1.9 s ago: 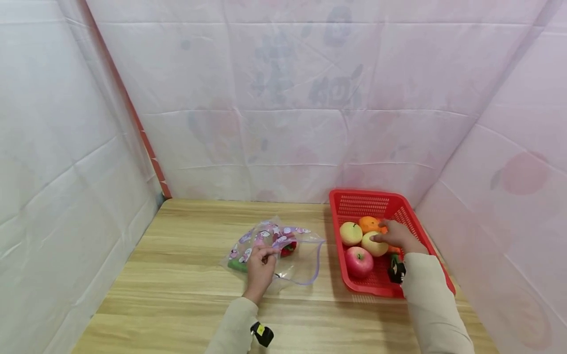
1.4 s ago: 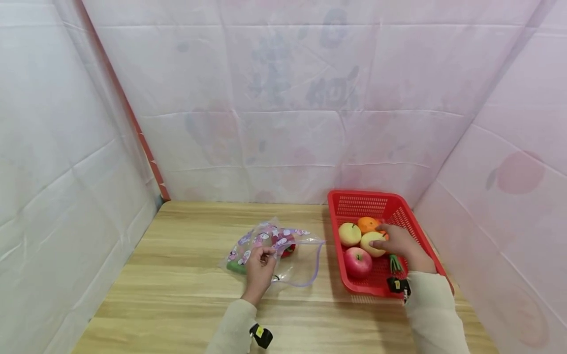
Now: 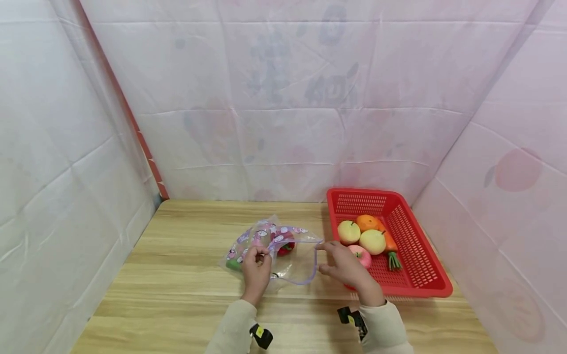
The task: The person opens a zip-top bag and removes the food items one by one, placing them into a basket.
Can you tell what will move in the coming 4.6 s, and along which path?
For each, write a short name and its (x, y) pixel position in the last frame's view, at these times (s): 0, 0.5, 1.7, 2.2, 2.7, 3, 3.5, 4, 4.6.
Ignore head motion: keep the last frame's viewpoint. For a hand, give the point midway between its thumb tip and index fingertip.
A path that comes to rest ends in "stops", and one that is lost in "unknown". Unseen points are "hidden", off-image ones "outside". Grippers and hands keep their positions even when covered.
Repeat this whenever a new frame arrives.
long green pepper: (241, 265) (241, 265) (241, 265) (243, 266) (245, 267) (271, 267) (281, 262) (299, 263) (330, 260)
right hand: (326, 261) (305, 268) unknown

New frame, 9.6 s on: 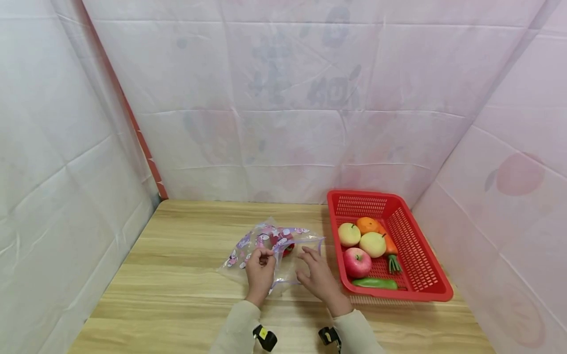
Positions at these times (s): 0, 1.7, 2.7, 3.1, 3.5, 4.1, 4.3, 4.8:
red bell pepper: (282, 245) hidden (292, 257) (302, 259) (314, 260) (335, 249) (345, 243) (362, 243)

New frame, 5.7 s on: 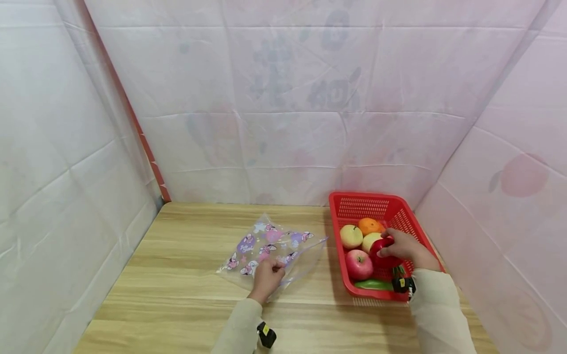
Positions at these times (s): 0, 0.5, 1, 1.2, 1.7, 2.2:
red bell pepper: (386, 254) (389, 262) stops
left hand: (292, 273) (292, 269) (293, 267) (293, 262) (276, 242) (259, 233)
right hand: (392, 249) (394, 259) (393, 256) (394, 254) (367, 241) (346, 236)

